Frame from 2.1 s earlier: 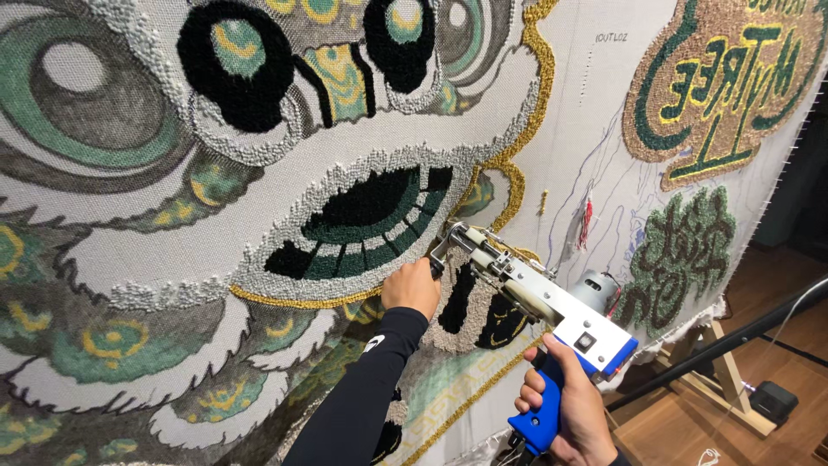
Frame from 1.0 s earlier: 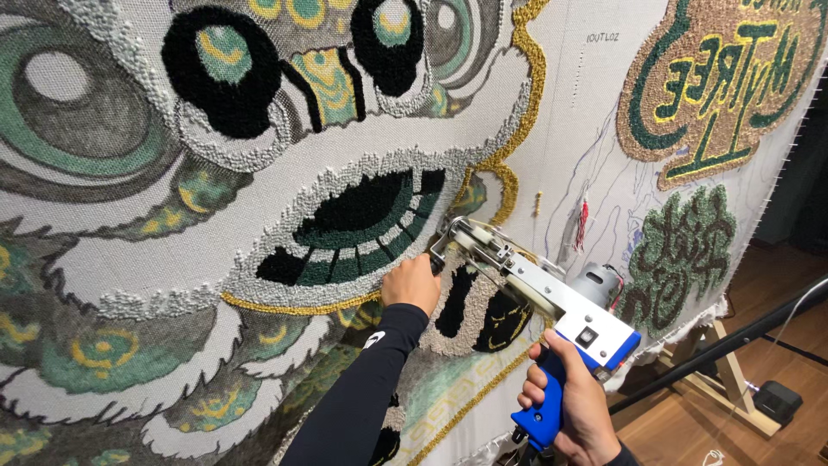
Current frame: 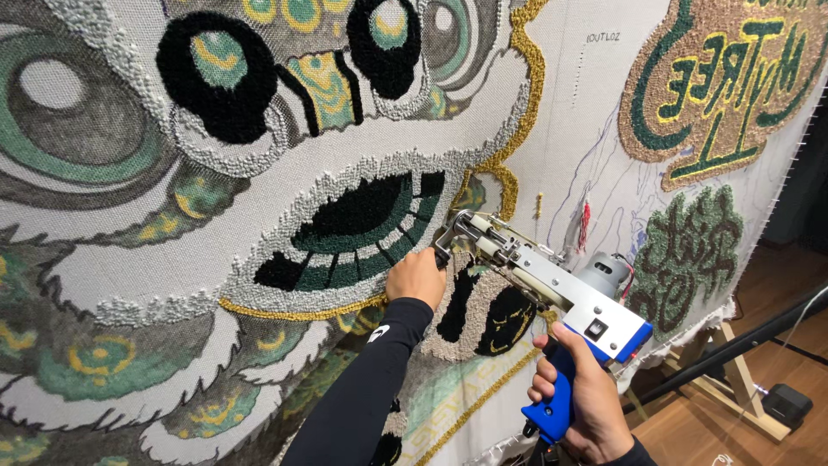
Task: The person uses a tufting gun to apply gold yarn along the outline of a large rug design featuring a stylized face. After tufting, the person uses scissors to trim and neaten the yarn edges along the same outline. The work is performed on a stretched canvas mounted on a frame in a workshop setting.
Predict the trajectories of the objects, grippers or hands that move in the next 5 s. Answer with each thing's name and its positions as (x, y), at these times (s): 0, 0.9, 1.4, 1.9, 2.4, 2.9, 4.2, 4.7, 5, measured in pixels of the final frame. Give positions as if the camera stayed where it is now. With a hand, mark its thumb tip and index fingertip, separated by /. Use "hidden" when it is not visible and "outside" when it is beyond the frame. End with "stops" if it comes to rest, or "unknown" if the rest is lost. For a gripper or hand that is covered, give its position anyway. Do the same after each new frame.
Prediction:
blue and silver tufting gun: (559, 293) (567, 282) (569, 275) (571, 274) (607, 272) (681, 274) (704, 190) (510, 156) (541, 228)
gold yarn strand: hidden hidden hidden hidden (543, 359) (575, 347) (590, 390) (657, 422) (686, 153)
left hand: (441, 271)/(429, 266) (447, 260)/(437, 258) (450, 255)/(439, 256) (451, 259)/(441, 256) (504, 265)/(491, 272) (571, 267)/(577, 271) (568, 266)/(579, 259) (412, 255)/(423, 250) (439, 309)/(451, 305)
right hand: (559, 328)/(538, 344) (569, 318)/(548, 334) (572, 311)/(553, 329) (571, 309)/(555, 327) (623, 318)/(607, 336) (729, 328)/(675, 330) (650, 437)/(603, 419) (747, 317)/(746, 329) (716, 81)/(685, 84)

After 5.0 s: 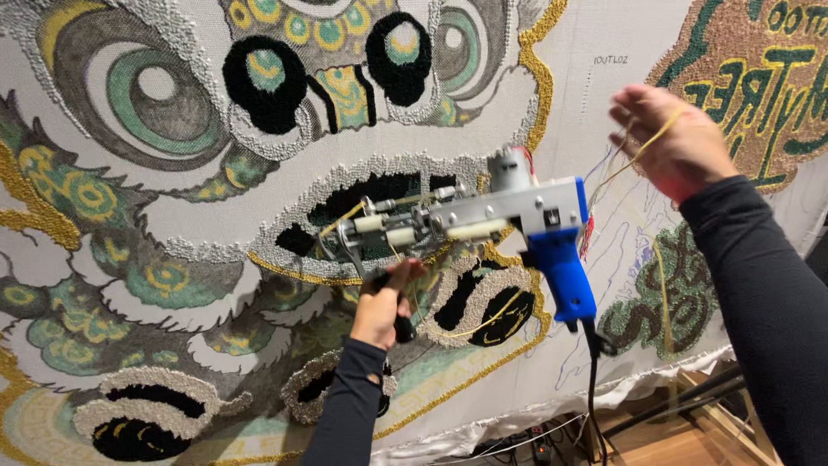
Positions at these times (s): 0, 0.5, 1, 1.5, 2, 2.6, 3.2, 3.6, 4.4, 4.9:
blue and silver tufting gun: (492, 216) (550, 265) (637, 265) (620, 260) (618, 260) (598, 253) (558, 246) (557, 247) (553, 243) (556, 240)
gold yarn strand: (621, 168) (452, 383) (497, 368) (502, 346) (493, 347) (489, 342) (472, 332) (466, 332) (480, 316) (474, 313)
left hand: (402, 266)/(415, 266) (458, 291)/(468, 296) (528, 268)/(530, 273) (521, 263)/(523, 265) (521, 260)/(522, 269) (510, 253)/(509, 261) (483, 252)/(480, 255) (479, 262)/(470, 263) (471, 239)/(456, 243) (476, 231)/(458, 237)
right hand: (642, 111)/(625, 111) (608, 314)/(577, 310) (681, 299)/(643, 320) (651, 292)/(624, 315) (649, 290)/(612, 310) (619, 279)/(588, 298) (555, 269)/(547, 285) (557, 274)/(540, 288) (548, 267)/(527, 287) (553, 262)/(531, 282)

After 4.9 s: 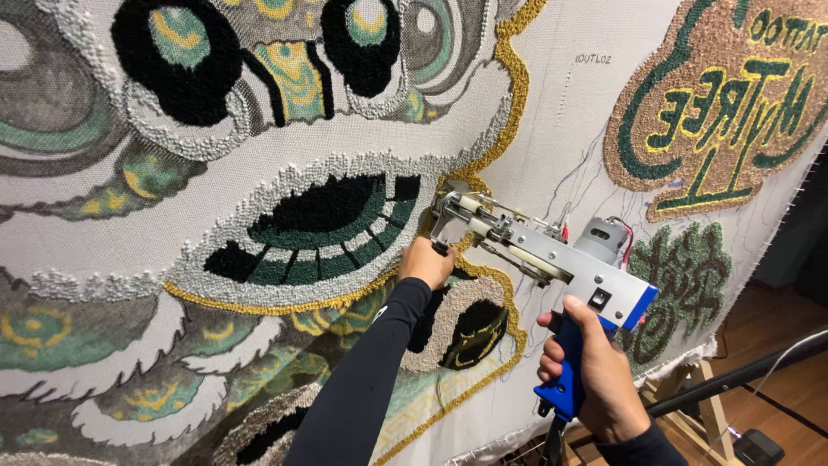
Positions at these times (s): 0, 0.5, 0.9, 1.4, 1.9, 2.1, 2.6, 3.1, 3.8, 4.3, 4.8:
blue and silver tufting gun: (559, 265) (555, 261) (563, 257) (565, 253) (578, 252) (604, 258) (695, 290) (628, 344) (576, 411) (535, 448) (487, 420)
gold yarn strand: (455, 349) (474, 351) (491, 326) (487, 329) (479, 343) (486, 351) (525, 385) (516, 447) outside outside outside
left hand: (454, 250)/(432, 256) (452, 248)/(441, 261) (458, 241)/(445, 254) (462, 238)/(449, 251) (473, 238)/(465, 253) (495, 247)/(498, 240) (561, 274)/(555, 283) (514, 343)/(511, 345) (466, 425)/(457, 423) (428, 461)/outside (368, 444)/(364, 444)
right hand: (570, 302)/(539, 325) (565, 300)/(544, 324) (571, 293)/(545, 315) (576, 288)/(556, 314) (590, 292)/(564, 311) (625, 299)/(600, 318) (755, 354)/(673, 342) (697, 391)/(640, 399) (647, 456)/(611, 453) outside outside/(536, 452)

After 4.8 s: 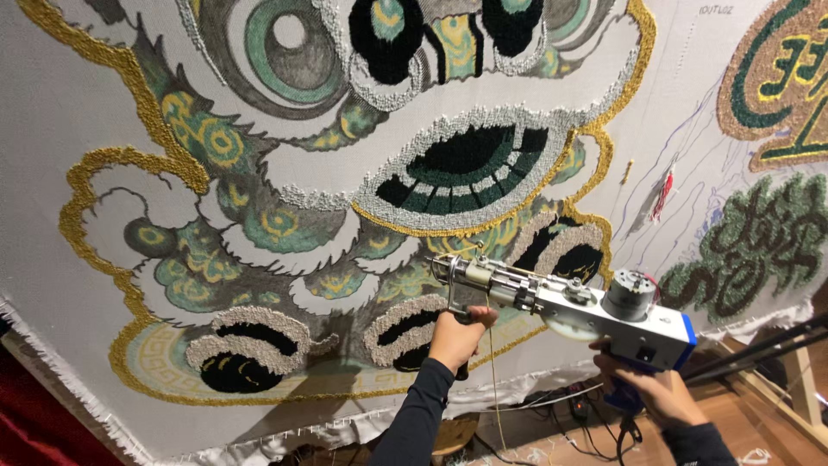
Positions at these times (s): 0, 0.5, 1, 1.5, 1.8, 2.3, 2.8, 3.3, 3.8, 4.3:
blue and silver tufting gun: (576, 315) (552, 300) (543, 282) (528, 277) (525, 275) (522, 274) (520, 275) (524, 278) (520, 274) (476, 263)
gold yarn strand: (494, 382) (464, 369) (463, 354) (455, 352) (451, 353) (450, 353) (447, 355) (447, 352) (448, 354) (438, 355)
left hand: (489, 315)/(484, 318) (466, 307)/(469, 314) (459, 289)/(466, 290) (458, 282)/(454, 288) (456, 278)/(450, 287) (453, 275)/(451, 286) (451, 275)/(447, 285) (453, 279)/(452, 286) (452, 275)/(449, 284) (411, 269)/(405, 275)
right hand: (621, 373)/(612, 349) (601, 355)/(592, 346) (571, 327)/(559, 320) (553, 323)/(550, 323) (550, 323)/(545, 323) (546, 323)/(540, 326) (540, 325)/(539, 331) (548, 330)/(542, 329) (540, 323)/(536, 327) (483, 303)/(487, 276)

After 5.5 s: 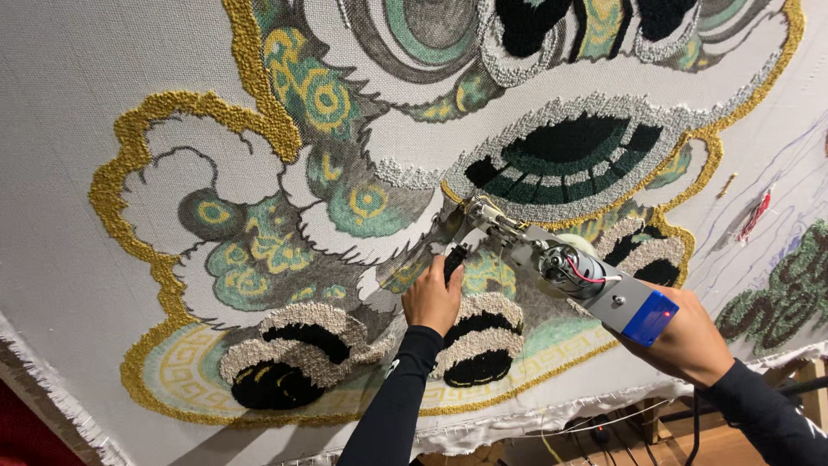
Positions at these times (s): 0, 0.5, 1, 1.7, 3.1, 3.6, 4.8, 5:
blue and silver tufting gun: (563, 269) (564, 268) (562, 267) (557, 263) (550, 256) (549, 255) (553, 249) (553, 249)
gold yarn strand: (525, 349) (530, 340) (520, 330) (527, 316) (553, 308) (551, 308) (491, 267) (490, 268)
left hand: (459, 268)/(446, 266) (458, 268)/(447, 264) (454, 267)/(445, 263) (450, 264)/(441, 264) (440, 258)/(427, 252) (439, 256)/(427, 253) (430, 249)/(414, 241) (430, 248)/(412, 239)
right hand: (607, 324)/(620, 305) (608, 321)/(618, 301) (605, 319)/(611, 296) (601, 316)/(608, 292) (586, 319)/(597, 307) (586, 316)/(593, 304) (575, 310)/(576, 287) (571, 313)/(571, 294)

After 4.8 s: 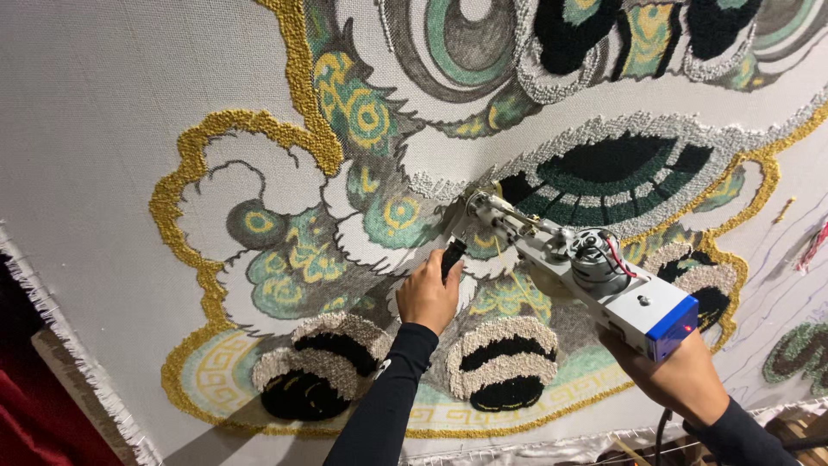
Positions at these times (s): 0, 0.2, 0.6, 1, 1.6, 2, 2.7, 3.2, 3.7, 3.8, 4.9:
blue and silver tufting gun: (582, 269) (582, 270) (586, 267) (627, 284) (742, 330) (766, 366) (810, 404) outside outside outside outside
gold yarn strand: (517, 285) (517, 285) (518, 290) (550, 373) (602, 412) (658, 426) outside outside outside outside outside
left hand: (458, 263)/(441, 256) (458, 263)/(440, 253) (458, 259)/(442, 250) (505, 286)/(513, 266) (627, 312)/(633, 319) (655, 355)/(669, 343) (721, 400)/(740, 387) outside outside outside outside
right hand: (604, 332)/(606, 308) (600, 334)/(600, 316) (596, 330)/(602, 307) (656, 349)/(648, 336) (779, 418)/(729, 377) (825, 440)/(754, 411) outside outside outside outside outside

